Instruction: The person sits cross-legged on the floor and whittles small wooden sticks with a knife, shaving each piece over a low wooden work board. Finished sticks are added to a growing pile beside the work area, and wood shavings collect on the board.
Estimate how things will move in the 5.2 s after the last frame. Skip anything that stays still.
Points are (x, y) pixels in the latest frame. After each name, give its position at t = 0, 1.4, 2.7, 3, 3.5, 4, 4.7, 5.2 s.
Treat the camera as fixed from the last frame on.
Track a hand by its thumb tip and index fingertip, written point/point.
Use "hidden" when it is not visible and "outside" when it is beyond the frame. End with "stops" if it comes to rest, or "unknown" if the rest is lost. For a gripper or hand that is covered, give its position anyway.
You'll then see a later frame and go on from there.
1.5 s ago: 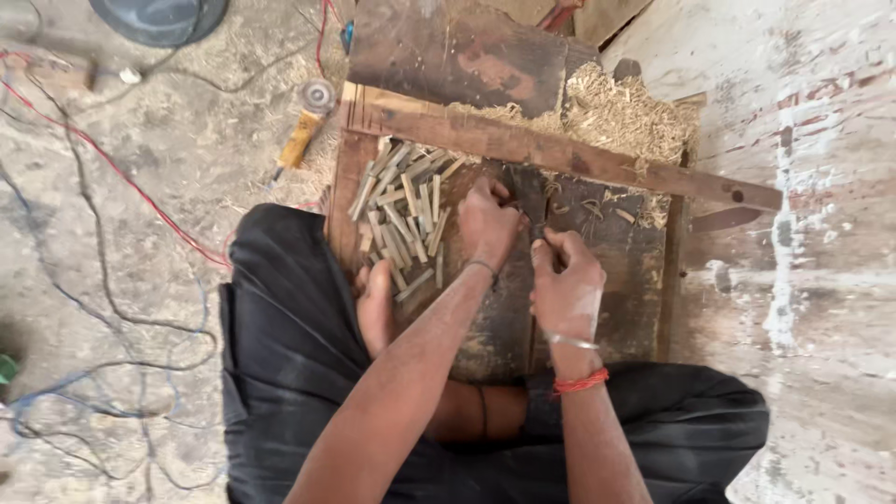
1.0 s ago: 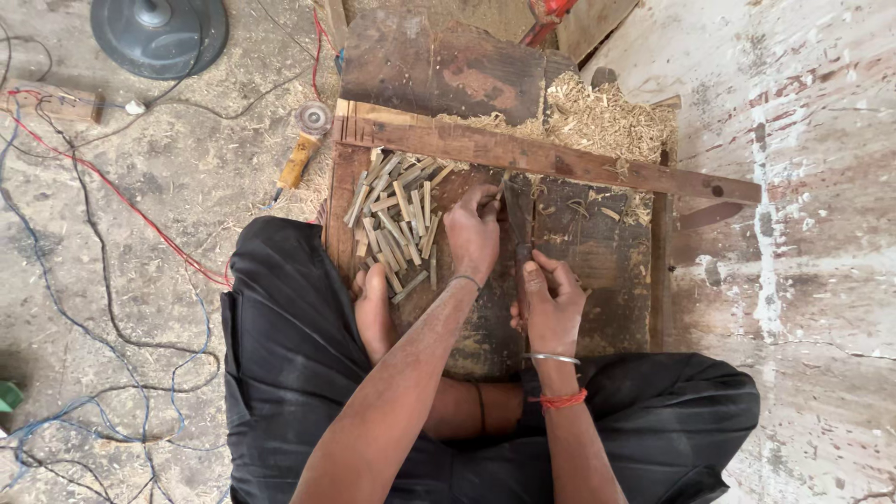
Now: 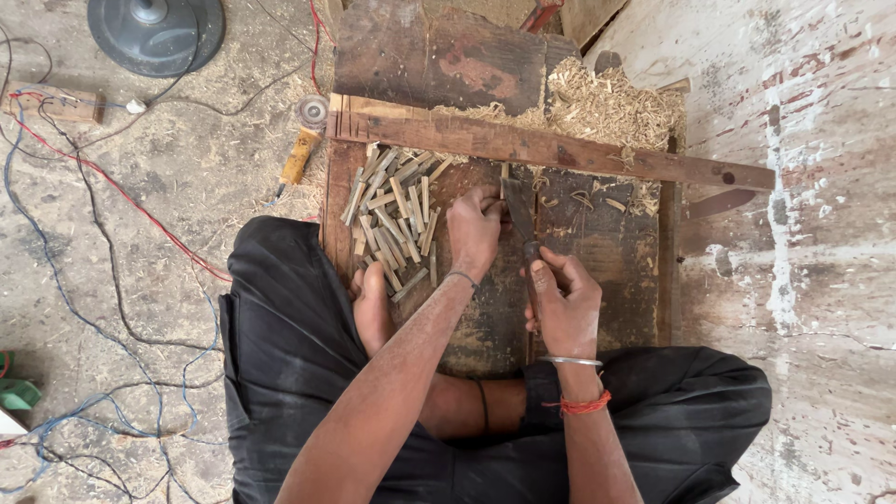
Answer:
wide chisel with wooden handle: (531, 248) (532, 234) (531, 262) (528, 249) (523, 232) (529, 231) (528, 253) (525, 229)
left hand: (498, 202)/(503, 193) (496, 213)/(506, 204) (493, 214)/(493, 205) (494, 213)/(495, 201) (500, 219)/(501, 211) (500, 210)/(503, 214) (492, 214)/(495, 199) (494, 211)/(503, 204)
right hand: (536, 261)/(537, 250) (532, 250)/(534, 241) (531, 273)/(533, 265) (526, 259)/(526, 250) (528, 240)/(533, 231) (529, 245)/(532, 240) (532, 254)/(536, 244) (525, 242)/(526, 225)

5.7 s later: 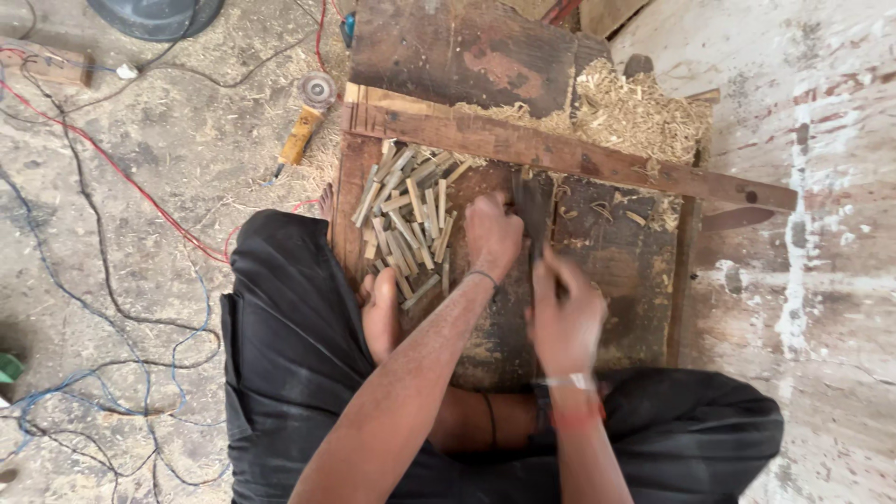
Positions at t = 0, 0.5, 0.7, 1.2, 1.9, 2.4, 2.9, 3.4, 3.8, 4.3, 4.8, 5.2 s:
wide chisel with wooden handle: (539, 244) (545, 238) (539, 264) (538, 234) (544, 245) (542, 243) (541, 236) (537, 242) (533, 246) (543, 253) (541, 254) (540, 264)
left hand: (504, 216)/(508, 202) (511, 212)/(522, 201) (505, 212)/(512, 195) (511, 213)/(516, 203) (513, 216)/(519, 202) (510, 217)/(516, 203) (510, 210)/(515, 203) (507, 200)/(509, 188) (500, 196)/(498, 179) (507, 195)/(509, 181) (506, 200)/(500, 188) (502, 206)/(494, 194)
right hand: (541, 271)/(543, 252) (547, 249)/(550, 232) (541, 290)/(544, 271) (544, 255)/(548, 240) (546, 266)/(552, 247) (541, 254)/(542, 240) (535, 243)/(539, 229) (542, 253)/(545, 239) (534, 260)/(539, 244) (542, 267)/(546, 250) (541, 272)/(545, 252) (537, 284)/(543, 267)

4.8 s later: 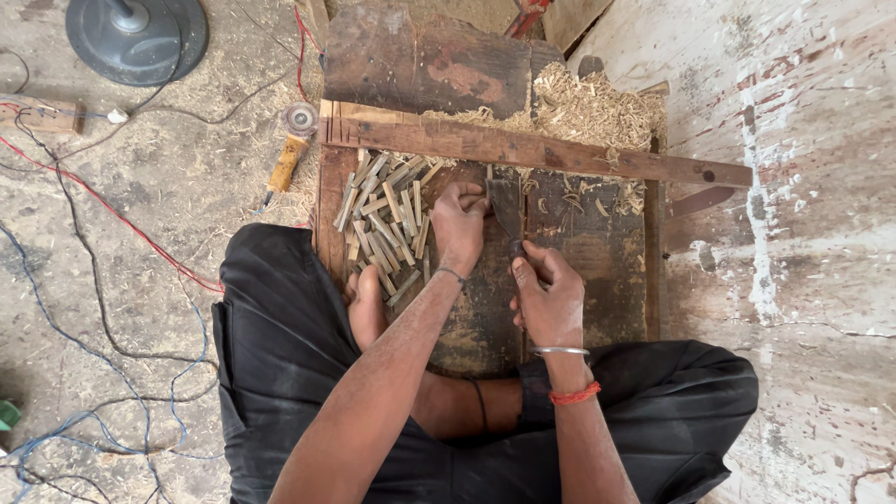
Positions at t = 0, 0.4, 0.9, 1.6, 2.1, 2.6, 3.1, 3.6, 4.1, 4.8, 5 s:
wide chisel with wooden handle: (517, 246) (516, 256) (517, 236) (516, 254) (517, 248) (520, 239) (513, 222) (558, 248) (581, 238) (601, 234) (590, 233)
left hand: (482, 202)/(476, 192) (479, 209)/(471, 198) (480, 210)/(472, 197) (478, 212)/(470, 198) (477, 214)/(467, 200) (478, 206)/(470, 197) (485, 214)/(473, 201) (483, 197)/(487, 176) (473, 205)/(477, 197) (476, 211)/(486, 204) (426, 205)/(414, 185)
right hand: (518, 263)/(520, 245) (514, 275)/(519, 259) (517, 250)/(519, 239) (516, 269)/(521, 255) (520, 273)/(521, 259) (515, 252)/(516, 237) (511, 243)/(515, 233) (569, 260)/(568, 244) (596, 247)/(592, 231) (614, 246)/(613, 229) (606, 243)/(603, 227)

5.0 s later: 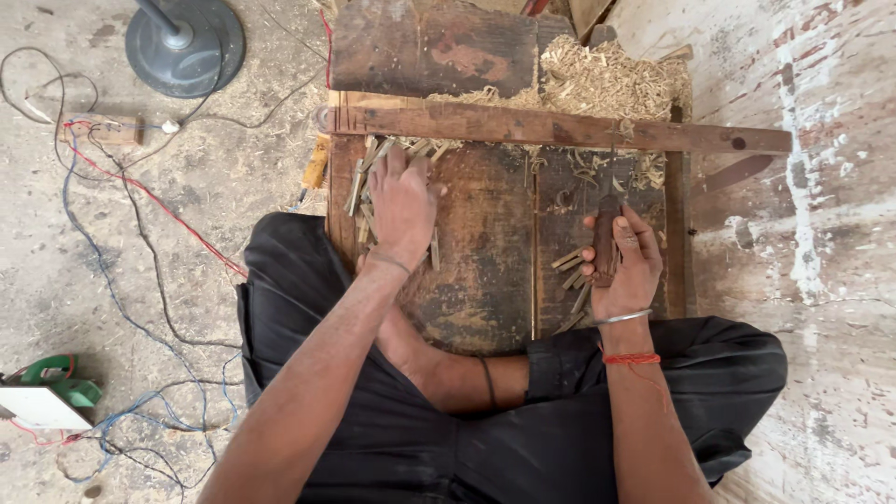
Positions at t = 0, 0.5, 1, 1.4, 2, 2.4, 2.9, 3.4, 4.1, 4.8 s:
wide chisel with wooden handle: (609, 211) (621, 210) (634, 208) (621, 206) (610, 205) (600, 209) (576, 204) (573, 208) (532, 225) (522, 228)
small wooden stick: hidden hidden (493, 179) (491, 175) (494, 171) (523, 191) (548, 225) (503, 182) (500, 175) (507, 168)
left hand: (439, 191)/(427, 171) (430, 185)/(416, 173) (487, 200)/(491, 176) (486, 189)/(488, 185) (487, 188)/(487, 183) (495, 195)/(503, 193) (528, 211)/(536, 212) (504, 199)/(497, 175) (495, 190)/(491, 178) (493, 194)/(488, 189)
right hand: (625, 220)/(623, 205) (644, 224)/(629, 207) (656, 227)/(640, 211) (645, 226)/(628, 204) (631, 227)/(619, 202) (603, 224)/(615, 197) (549, 239)/(553, 225) (552, 233)/(552, 226) (533, 261)/(537, 221) (523, 260)/(528, 233)

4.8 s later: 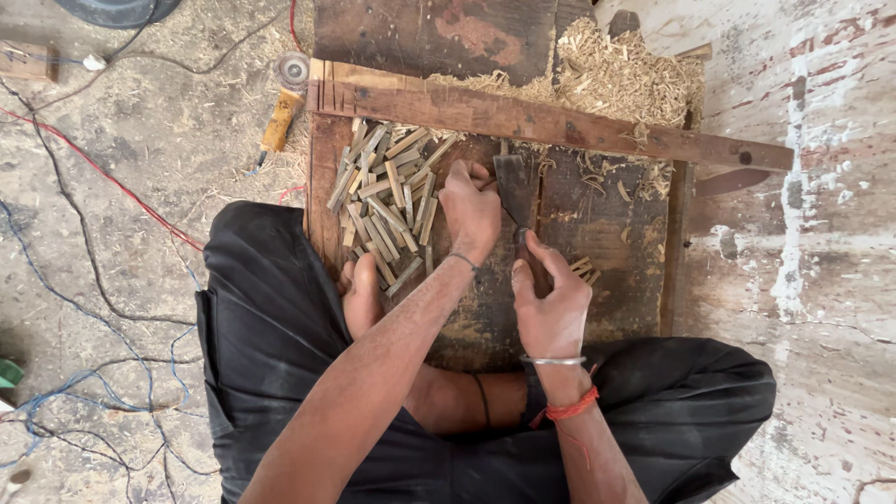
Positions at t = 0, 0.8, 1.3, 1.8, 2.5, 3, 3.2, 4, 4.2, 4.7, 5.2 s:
wide chisel with wooden handle: (522, 232) (525, 247) (527, 249) (530, 227) (527, 226) (523, 214) (517, 211) (525, 220) (523, 222) (531, 223) (525, 229)
left hand: (487, 184)/(482, 178) (484, 186)/(479, 182) (485, 184)/(479, 179) (485, 191)/(483, 177) (488, 186)/(480, 178) (487, 182)/(478, 174) (491, 187)/(482, 179) (485, 185)/(480, 176) (489, 183)/(480, 175) (500, 176)/(501, 166) (493, 173)/(496, 160)
right hand: (522, 267)/(528, 237) (526, 280)/(533, 251) (525, 273)/(529, 244) (528, 247)/(532, 221) (528, 247)/(530, 223) (519, 249)/(525, 229) (518, 235)/(522, 214) (527, 245)/(529, 223) (521, 238)/(524, 217) (533, 227)/(537, 205) (531, 247)/(533, 229)

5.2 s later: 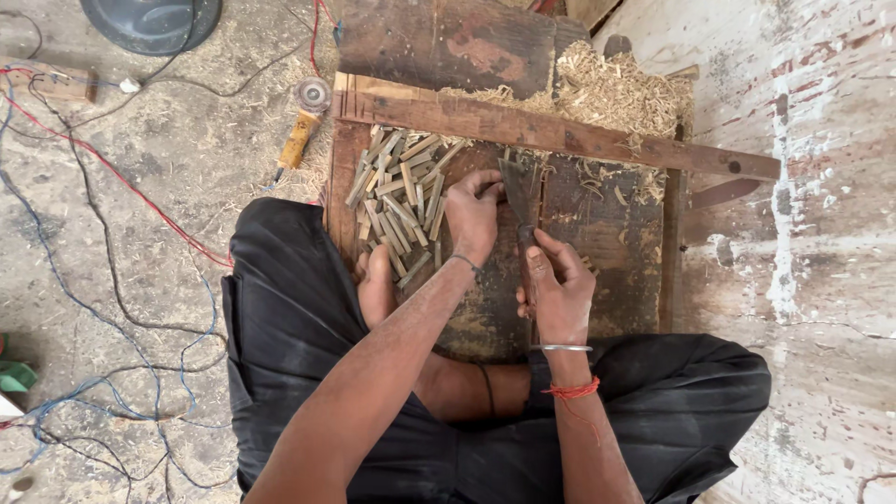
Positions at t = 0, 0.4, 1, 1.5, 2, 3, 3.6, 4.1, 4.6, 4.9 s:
left hand: (497, 185)/(500, 174) (494, 188)/(487, 174) (491, 198)/(480, 179) stops
right hand: (532, 250)/(534, 235) (532, 252)/(534, 234) (530, 273)/(530, 254) (526, 256)/(529, 239) (527, 273)/(528, 257) (533, 260)/(532, 244) (526, 268)/(527, 252) (531, 259)/(530, 244) (535, 253)/(534, 237) (528, 244)/(529, 229)

